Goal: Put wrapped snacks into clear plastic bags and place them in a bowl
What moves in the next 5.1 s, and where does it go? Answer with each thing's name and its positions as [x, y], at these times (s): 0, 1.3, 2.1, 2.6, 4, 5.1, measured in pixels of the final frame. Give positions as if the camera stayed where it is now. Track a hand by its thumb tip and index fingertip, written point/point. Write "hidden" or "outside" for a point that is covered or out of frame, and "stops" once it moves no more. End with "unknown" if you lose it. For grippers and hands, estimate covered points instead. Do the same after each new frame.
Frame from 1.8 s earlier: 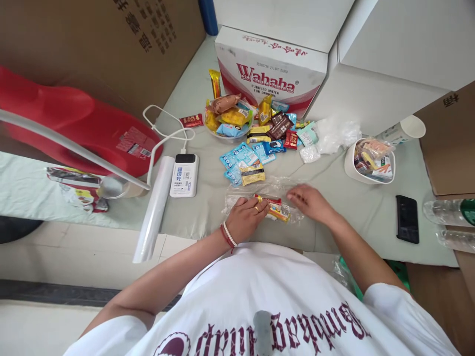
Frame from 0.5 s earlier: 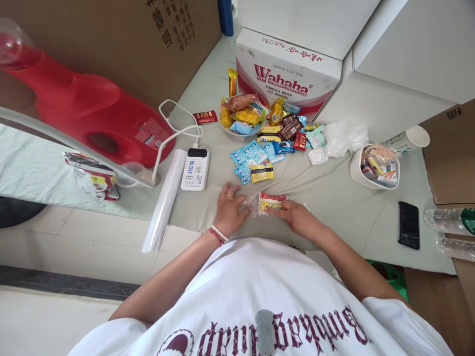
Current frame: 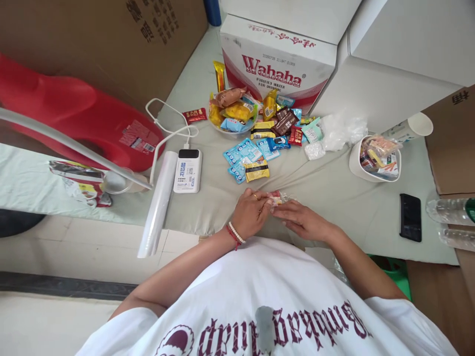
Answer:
red and yellow snack packets: [275, 199] [266, 194] [262, 198] [257, 197] [428, 161] [428, 161]
clear plastic bag: [273, 199] [267, 195] [264, 200] [257, 198] [430, 162] [430, 162]
left hand: [271, 201]/[276, 205] [264, 206]/[256, 193] [268, 198]/[257, 189] [257, 202]/[256, 187] [242, 203]/[238, 203] [242, 210]/[237, 209]
right hand: [283, 218]/[269, 213] [261, 218]/[267, 194] [275, 200]/[270, 193] [247, 221]/[255, 192] [443, 147]/[431, 145] [357, 154]/[358, 150]

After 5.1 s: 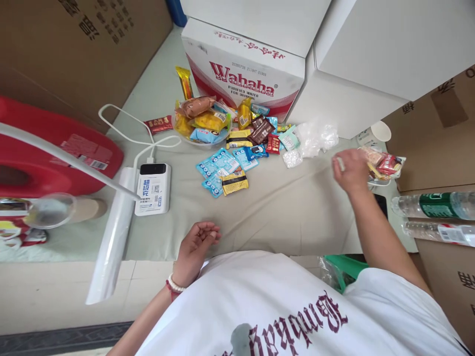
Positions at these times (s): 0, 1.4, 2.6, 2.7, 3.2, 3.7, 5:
clear plastic bag: [292, 158] [267, 197] [268, 198] [267, 201] [249, 206] [268, 215] [270, 196]
left hand: [218, 230]/[214, 227] [251, 203]/[245, 198] [232, 194]/[230, 197] [234, 195]/[231, 197] [224, 194]/[224, 198] [252, 204]/[252, 210] [261, 207]/[258, 207]
right hand: [330, 160]/[331, 156] [274, 195]/[276, 197] [290, 215]/[290, 221] [299, 210]/[300, 209] [258, 195]/[255, 195] [274, 194]/[274, 197] [263, 216]/[262, 218]

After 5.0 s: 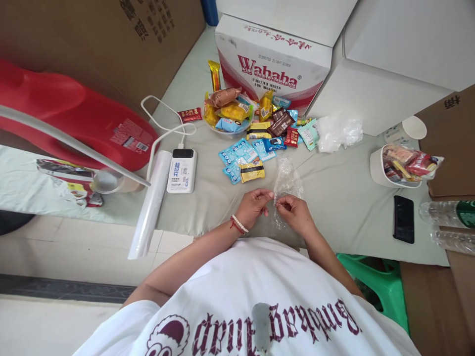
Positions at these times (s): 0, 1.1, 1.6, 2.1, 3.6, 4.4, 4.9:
clear plastic bag: [286, 186] [271, 206] stops
dark blue snack packet: [275, 144] [275, 144] [275, 144] [275, 144] [271, 146] [268, 150] [268, 200]
yellow and black snack packet: [252, 171] [252, 171] [252, 171] [252, 171] [252, 171] [261, 153] [260, 201]
left hand: [277, 195]/[273, 196] [256, 205]/[256, 197] [246, 185]/[244, 191] [246, 204]/[250, 203] [254, 213]/[253, 189] [253, 214]/[250, 192] [248, 207]/[248, 186]
right hand: [278, 205]/[276, 207] [281, 195]/[278, 196] [300, 190]/[298, 193] [298, 201]/[297, 182] [273, 156]/[272, 144] [266, 163]/[269, 141] [269, 208]/[263, 188]

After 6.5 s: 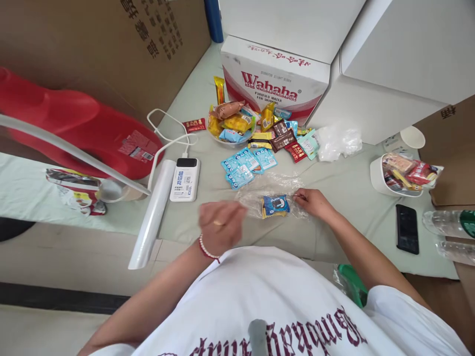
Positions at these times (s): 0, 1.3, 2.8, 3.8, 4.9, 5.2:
clear plastic bag: [273, 198] [268, 208] [276, 200] [423, 174] [429, 173] [429, 173]
dark blue snack packet: [276, 205] [270, 206] [275, 199] [430, 172] stops
clear plastic bag: hidden [332, 154] [332, 154] [332, 154] [332, 154] [293, 204]
left hand: [240, 215]/[249, 207] [242, 223]/[252, 224] [271, 202]/[268, 190] [243, 216]/[248, 211] [246, 215]/[249, 214] [283, 214]/[280, 202]
right hand: [294, 198]/[295, 203] [280, 213]/[264, 210] [281, 201]/[276, 201] [430, 176]/[432, 168] [340, 161]/[342, 163] [295, 202]/[297, 206]

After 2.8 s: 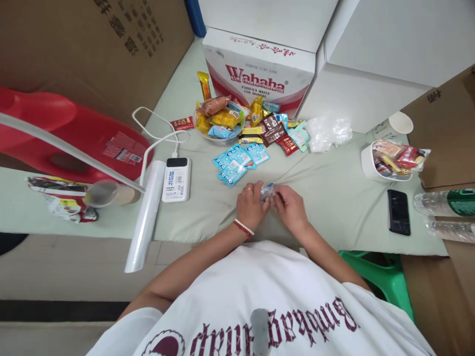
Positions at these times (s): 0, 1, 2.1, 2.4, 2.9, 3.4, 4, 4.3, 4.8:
clear plastic bag: [267, 193] [409, 157] [415, 153] stops
dark blue snack packet: [267, 192] [415, 155] stops
clear plastic bag: [319, 142] [319, 142] [319, 142] [284, 195] [259, 195] [259, 194] [258, 203] [276, 207] [280, 198]
left hand: [265, 196]/[261, 184] [237, 212]/[242, 207] [240, 211]/[243, 209] [276, 206]/[272, 195] [254, 195]/[257, 197] [249, 191]/[247, 193] [252, 193]/[249, 202] [233, 186]/[229, 198] [275, 182]/[270, 181]
right hand: [274, 193]/[269, 194] [416, 159]/[418, 151] [330, 150]/[332, 152] [287, 193]/[290, 198] [272, 197]/[271, 196] [268, 199]/[272, 199] [265, 201]/[266, 199] [285, 186]/[285, 193] [296, 187]/[287, 197]

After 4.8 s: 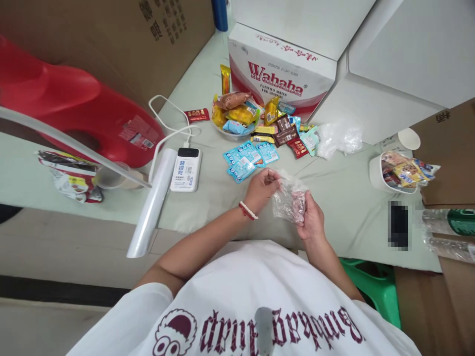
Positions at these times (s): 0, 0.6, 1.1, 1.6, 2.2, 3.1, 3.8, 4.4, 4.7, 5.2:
clear plastic bag: [289, 199] [283, 201] [272, 195] [280, 198] [273, 211] stops
brown snack packets: [286, 131] [286, 131] [286, 131] [286, 131] [286, 131] [298, 130] [296, 212] [275, 201] [278, 202] [270, 207]
left hand: [287, 182]/[282, 181] [283, 197]/[278, 199] [233, 192]/[232, 185] [255, 172]/[252, 181] [259, 204]/[265, 202] [259, 217]/[256, 190] unknown
right hand: [307, 190]/[295, 198] [298, 196]/[289, 206] [301, 213]/[307, 194] [304, 191]/[301, 193] [303, 149]/[296, 138] [294, 142]/[299, 133] [301, 223]/[296, 213] [273, 212]/[273, 194] [275, 211]/[272, 193] [275, 229]/[275, 204]

